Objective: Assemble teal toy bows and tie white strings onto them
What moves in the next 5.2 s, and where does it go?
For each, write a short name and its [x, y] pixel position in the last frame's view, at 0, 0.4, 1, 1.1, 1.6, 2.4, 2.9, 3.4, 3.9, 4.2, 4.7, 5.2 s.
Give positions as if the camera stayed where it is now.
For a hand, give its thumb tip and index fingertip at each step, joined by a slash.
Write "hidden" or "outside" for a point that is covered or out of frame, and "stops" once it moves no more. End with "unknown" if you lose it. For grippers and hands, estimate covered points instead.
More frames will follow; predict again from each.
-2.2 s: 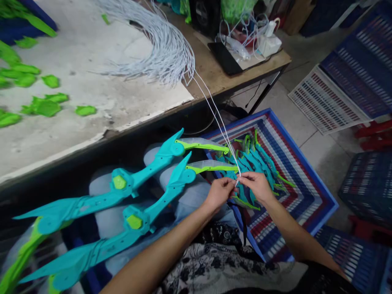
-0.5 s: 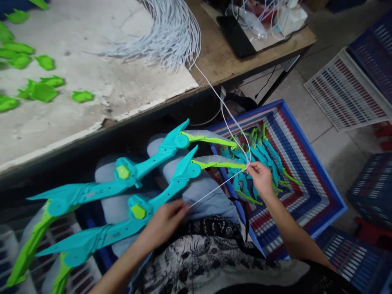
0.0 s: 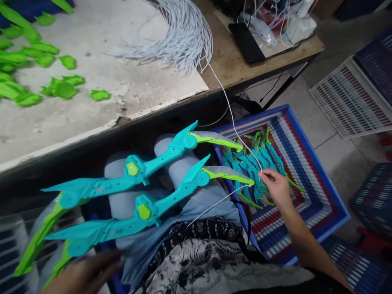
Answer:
teal and green toy bow: [134, 173] [134, 173] [131, 172] [131, 173] [133, 171] [143, 161] [126, 168] [86, 188] [32, 229] [10, 242] outside outside
white string: [230, 110] [255, 98] [252, 97] [250, 97] [104, 194] [79, 224] [47, 218] [41, 226] [62, 236] [65, 236] [58, 221] [51, 230]
right hand: [258, 173]/[258, 174] [245, 147]/[245, 148] [237, 151]/[236, 151] [236, 153]/[236, 148] [239, 155]/[247, 137] [122, 178]/[102, 173] [118, 181]/[111, 176] [122, 185]/[111, 180] outside outside outside outside

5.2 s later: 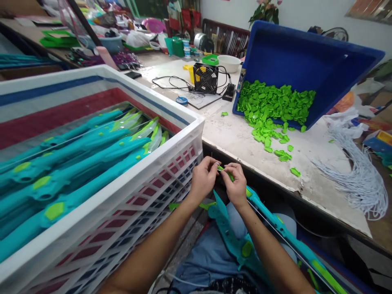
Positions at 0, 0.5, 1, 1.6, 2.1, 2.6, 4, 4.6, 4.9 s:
teal and green toy bow: [246, 251] [246, 251] [246, 251] [246, 251] [253, 260] [258, 274] [262, 285] [253, 289] [242, 261]
white string: [189, 283] [189, 283] [189, 283] [189, 283] [192, 288] outside outside outside [206, 268]
white string: [276, 232] [279, 232] [296, 251] [283, 254] [223, 206] stops
left hand: [219, 163]/[219, 164] [224, 165]/[221, 166] [228, 170]/[230, 169] [214, 185]/[217, 177] [185, 274]/[185, 278] [179, 225]/[181, 224] [186, 203]/[184, 203] [187, 202]/[188, 196] [195, 197]/[195, 195]
right hand: [225, 170]/[223, 172] [225, 167]/[220, 159] [230, 168]/[225, 171] [228, 178]/[226, 181] [196, 210]/[192, 203] [196, 220]/[192, 204] [199, 227]/[197, 210] [192, 195]/[193, 198] [209, 174]/[211, 178]

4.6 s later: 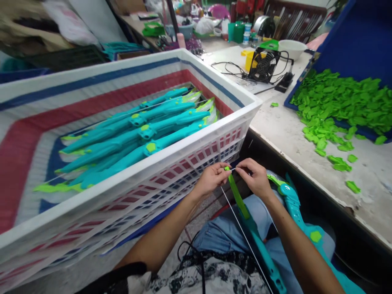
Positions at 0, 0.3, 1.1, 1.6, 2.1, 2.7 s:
teal and green toy bow: [273, 270] [263, 246] [272, 248] [280, 258] [283, 264] [282, 276]
white string: [245, 237] [253, 220] [282, 246] [305, 268] [306, 273] [273, 250]
left hand: [234, 171]/[231, 169] [237, 171]/[237, 170] [247, 155]/[247, 156] [256, 160]/[247, 163] [257, 168]/[256, 166] [242, 174]/[244, 165]
right hand: [237, 168]/[237, 171] [254, 155]/[254, 160] [249, 162]/[245, 164] [254, 162]/[247, 156] [257, 163]/[251, 166] [266, 177]/[260, 176]

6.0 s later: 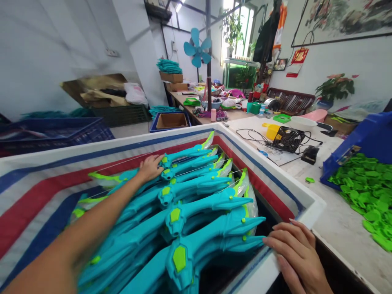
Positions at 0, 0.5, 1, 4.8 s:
teal and green toy bow: [164, 162] [166, 166] [173, 171] hidden
left hand: [161, 166]/[161, 155] [168, 168]/[168, 161] [181, 176]/[180, 166] unknown

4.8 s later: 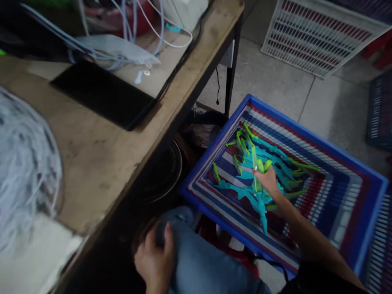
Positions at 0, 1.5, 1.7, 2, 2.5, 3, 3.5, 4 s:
teal and green toy bow: [254, 167] outside outside outside outside outside outside outside
teal and green toy bow: [256, 184] outside outside stops
teal and green toy bow: [261, 200] outside outside outside outside outside stops
left hand: [168, 224]/[160, 220] outside outside outside outside outside outside outside
right hand: [252, 170]/[259, 166] outside [246, 242]/[223, 245] [232, 280]/[236, 282] outside outside outside outside

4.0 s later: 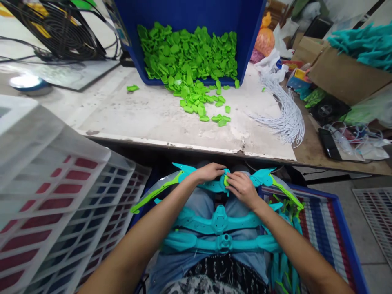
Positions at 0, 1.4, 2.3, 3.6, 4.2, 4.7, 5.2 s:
small green plastic cap: [221, 121] [219, 122] [229, 184] [220, 176] [222, 176] [221, 175] [225, 176]
white string: hidden hidden hidden [297, 141] [307, 136] [313, 159] [308, 167]
left hand: [226, 172]/[229, 171] [228, 199]/[229, 173] [231, 175]/[227, 178] [210, 182]/[225, 182] [221, 189]/[231, 180] [271, 195]/[269, 196] [288, 204]/[289, 208]
right hand: [226, 187]/[223, 183] [217, 124]/[221, 117] [230, 191]/[225, 186] [298, 146]/[296, 147] [304, 159]/[307, 153] [309, 192]/[306, 191] [306, 209]/[302, 209]

